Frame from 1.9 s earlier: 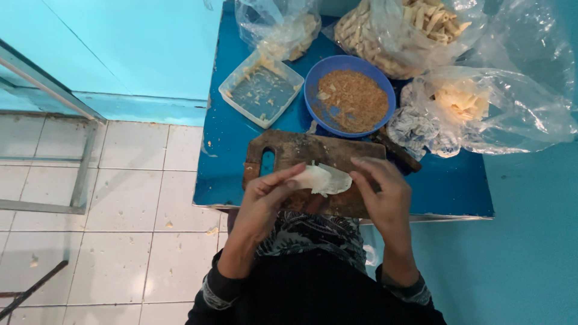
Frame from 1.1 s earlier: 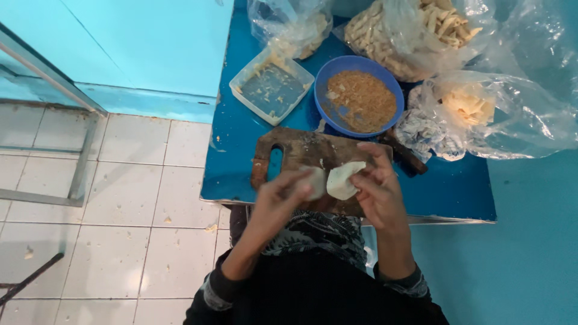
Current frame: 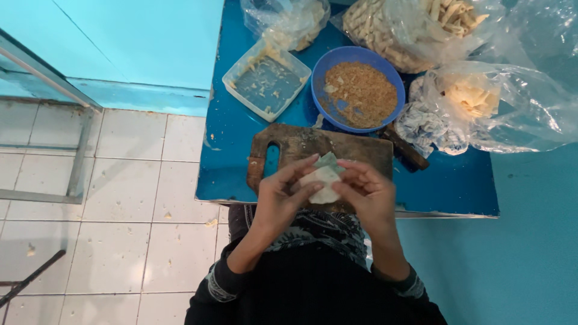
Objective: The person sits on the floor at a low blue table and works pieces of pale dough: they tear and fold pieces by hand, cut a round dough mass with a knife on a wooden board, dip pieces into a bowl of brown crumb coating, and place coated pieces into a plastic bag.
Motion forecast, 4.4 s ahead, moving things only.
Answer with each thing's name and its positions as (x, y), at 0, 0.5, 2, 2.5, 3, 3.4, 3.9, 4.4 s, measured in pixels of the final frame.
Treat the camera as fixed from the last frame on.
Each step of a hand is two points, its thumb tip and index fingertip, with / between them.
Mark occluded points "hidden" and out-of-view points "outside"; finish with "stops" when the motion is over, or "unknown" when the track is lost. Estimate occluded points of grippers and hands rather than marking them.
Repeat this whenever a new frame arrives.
pale dough wrapper: (323, 181) (333, 174) (338, 173) (337, 171) (336, 169) (339, 168) (331, 170) (331, 170)
clear square plastic container: (266, 80) (266, 80) (266, 80) (262, 93) (260, 82) (263, 87) (261, 86) (259, 87)
left hand: (318, 187)/(315, 158) (322, 188)/(322, 178) (328, 195)/(331, 175) (325, 192)/(329, 174) (325, 190)/(328, 173) (325, 187)/(330, 161) (281, 124)/(282, 122) (310, 185)/(318, 162)
right hand: (336, 184)/(341, 160) (340, 171)/(338, 156) (316, 79)/(324, 84) (302, 79)/(305, 86) (310, 59)/(295, 61) (312, 81)/(302, 84) (295, 82)/(293, 88) (363, 149)/(331, 145)

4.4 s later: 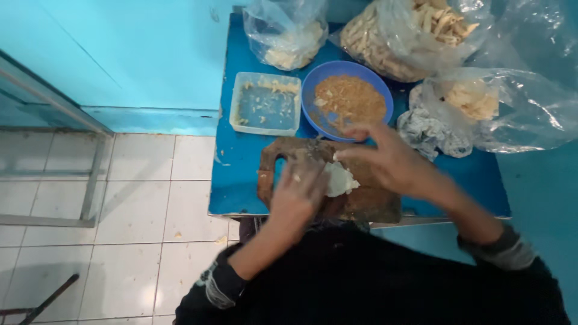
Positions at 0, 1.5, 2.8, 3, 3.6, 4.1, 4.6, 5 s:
pale dough wrapper: (340, 180) (339, 184) (329, 183) (332, 185) (330, 181) (331, 177) stops
left hand: (319, 196)/(325, 173) (351, 226)/(332, 190) (317, 197)/(314, 194) (322, 199)/(318, 195) (326, 196)/(324, 188) (325, 191)/(325, 187) (326, 191)/(327, 187) (327, 187)/(325, 183)
right hand: (369, 157)/(337, 155) (386, 146)/(363, 132) (350, 196)/(343, 186) (359, 196)/(360, 184) (343, 195)/(351, 185) (339, 200)/(341, 189) (333, 190)/(335, 184) (333, 190)/(338, 183)

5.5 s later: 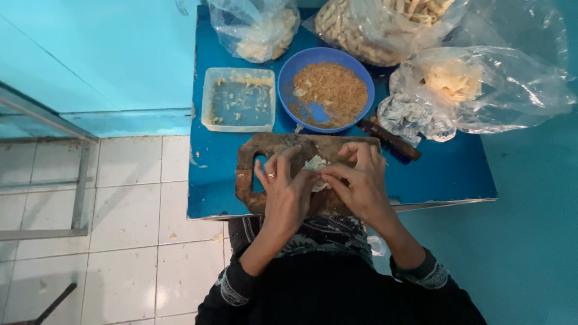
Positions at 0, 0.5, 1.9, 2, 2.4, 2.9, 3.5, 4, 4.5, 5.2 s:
left hand: (312, 180)/(312, 173) (311, 180)/(307, 167) (314, 189)/(314, 171) (306, 195)/(303, 178) (308, 199)/(312, 184) (297, 183)/(289, 173) (301, 186)/(297, 167) (307, 181)/(312, 154) (312, 179)/(309, 172) (313, 195)/(314, 177)
right hand: (322, 180)/(324, 172) (337, 181)/(339, 172) (339, 197)/(335, 186) (335, 200)/(334, 185) (422, 97)/(413, 89) (347, 101)/(340, 77) (331, 141)/(335, 124) (340, 184)/(343, 172) (324, 186)/(323, 175) (330, 182)/(324, 169)

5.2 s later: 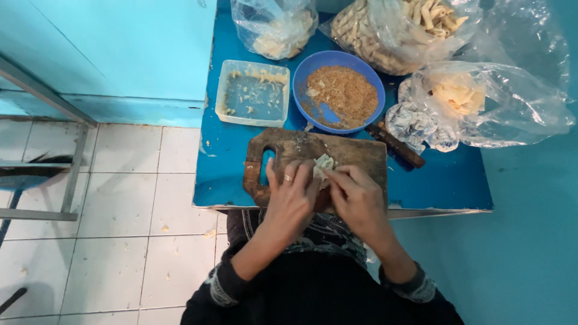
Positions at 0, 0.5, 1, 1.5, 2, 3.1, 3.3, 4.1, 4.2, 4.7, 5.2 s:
pale dough wrapper: (323, 167) (323, 166) (323, 175) (324, 180) (324, 180) (321, 177) (349, 180) (336, 149) (325, 164) (308, 165) hidden
left hand: (314, 194)/(316, 177) (321, 179)/(314, 176) (319, 192)/(315, 183) (319, 186)/(314, 183) (322, 192)/(318, 182) (302, 172)/(307, 159) (311, 176)/(312, 163) (317, 178)/(310, 143) (324, 176)/(321, 150) (291, 168)/(291, 161) (300, 163)/(286, 123)
right hand: (332, 183)/(327, 170) (331, 179)/(329, 173) (328, 187)/(327, 180) (327, 190)/(332, 182) (324, 192)/(331, 183) (331, 185)/(329, 177) (360, 183)/(356, 177) (357, 147)/(350, 128) (336, 168)/(329, 149) (323, 181)/(320, 178) (396, 25)/outside

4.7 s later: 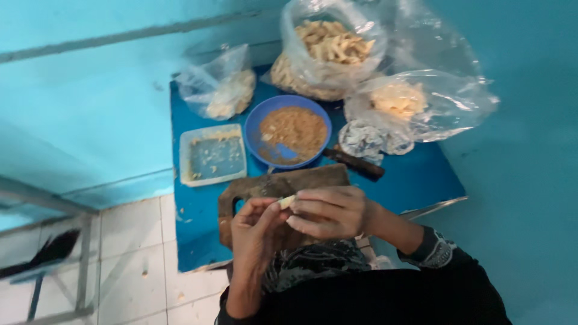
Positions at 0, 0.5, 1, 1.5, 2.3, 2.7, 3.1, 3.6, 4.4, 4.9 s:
pale dough wrapper: hidden hidden hidden hidden (293, 211) (292, 205) (314, 205) (298, 203) (299, 199) (303, 202)
pale dough wrapper piece: hidden hidden hidden hidden hidden hidden (290, 211) (262, 221) (270, 203) (273, 201)
left hand: (275, 207)/(275, 200) (279, 201)/(257, 168) (242, 231)/(230, 212) (239, 234)/(231, 217) (292, 215)/(282, 194) (291, 217)/(277, 195) (286, 222)/(257, 196) (259, 228)/(248, 214) (297, 216)/(287, 210) (287, 213)/(283, 204)
right hand: (300, 214)/(294, 213) (326, 59)/(332, 26) (424, 111)/(413, 98) (413, 83)/(420, 81) (309, 211)/(311, 153) (300, 209)/(314, 169) (319, 195)/(320, 165) (307, 206)/(315, 167) (312, 206)/(312, 172) (327, 189)/(335, 173)

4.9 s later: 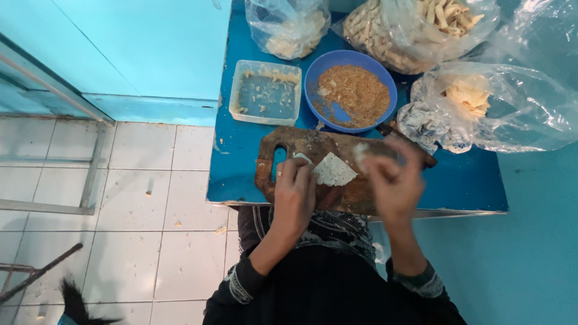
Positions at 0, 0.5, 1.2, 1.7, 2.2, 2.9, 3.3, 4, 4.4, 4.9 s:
pale dough wrapper piece: (303, 160) (313, 179) (275, 177) (326, 183) (340, 196) (341, 191) (345, 191) (351, 190) (341, 190) (341, 190)
left hand: (312, 175)/(312, 166) (314, 184)/(307, 167) (273, 177)/(264, 158) (317, 187)/(314, 175) (330, 193)/(333, 184) (328, 204)/(331, 183) (330, 201)/(334, 185) (336, 203)/(341, 186) (273, 137)/(256, 117) (274, 113)/(256, 112)
right hand: (361, 164)/(377, 150) (351, 181)/(375, 146) (334, 194)/(326, 176) (347, 190)/(376, 148) (349, 194)/(376, 158) (380, 121)/(360, 103) (312, 123)/(294, 111) (308, 124)/(308, 121) (311, 78)/(284, 83) (302, 72)/(309, 77)

